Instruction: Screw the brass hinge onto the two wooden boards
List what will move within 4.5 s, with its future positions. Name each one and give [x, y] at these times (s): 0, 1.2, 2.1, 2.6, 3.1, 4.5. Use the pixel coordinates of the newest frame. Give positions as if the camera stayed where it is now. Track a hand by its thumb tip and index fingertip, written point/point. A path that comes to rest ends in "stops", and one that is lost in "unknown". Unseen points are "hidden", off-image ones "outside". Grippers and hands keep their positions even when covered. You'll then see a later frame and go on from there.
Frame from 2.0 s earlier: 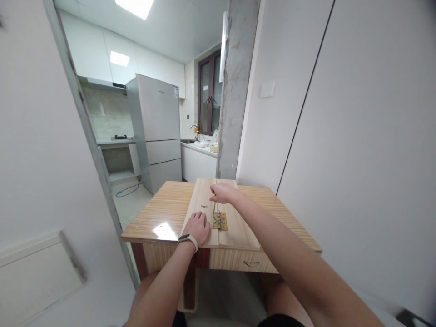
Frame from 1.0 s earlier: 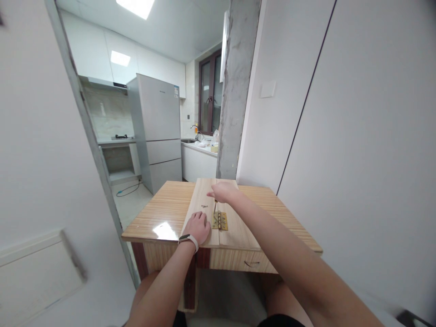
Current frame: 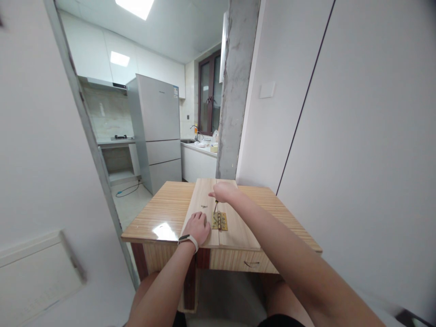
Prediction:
right hand: [209, 196]/[216, 194] [214, 199]/[215, 196] [214, 199]/[216, 196] [208, 201]/[214, 197] [216, 200]/[216, 197] [220, 201]/[217, 197]

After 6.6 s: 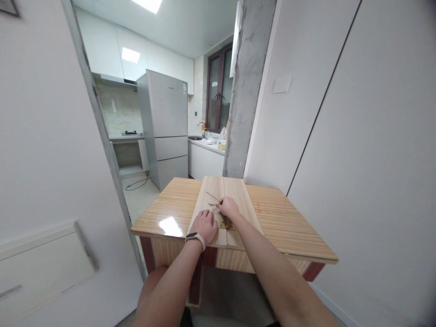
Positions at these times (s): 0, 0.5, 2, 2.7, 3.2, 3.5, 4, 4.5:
yellow and black screwdriver: [219, 201] [233, 193] [257, 220] [257, 216] [245, 205] stops
left hand: [216, 220]/[215, 216] [216, 220]/[215, 217] [217, 214]/[213, 202] [231, 226]/[224, 216] [232, 229]/[226, 217] [231, 229]/[226, 217] [229, 229]/[229, 221] [228, 228]/[230, 224]
right hand: [216, 204]/[221, 205] [236, 197]/[234, 195] [259, 226]/[259, 222] [261, 212]/[266, 209] [247, 202]/[249, 197] [245, 202]/[247, 198] [243, 199]/[247, 201] [239, 196]/[247, 200]

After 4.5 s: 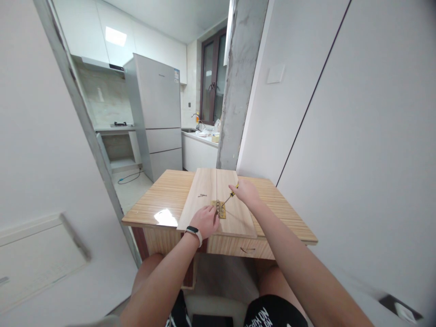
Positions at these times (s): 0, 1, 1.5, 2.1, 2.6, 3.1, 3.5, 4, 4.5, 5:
right hand: [230, 186]/[237, 189] [233, 190]/[238, 193] [236, 191]/[240, 198] [238, 193]/[244, 202] [231, 190]/[236, 191] [232, 188]/[236, 191] [230, 187]/[235, 188] [229, 189]/[235, 194] [230, 191]/[237, 194] [228, 189]/[233, 192]

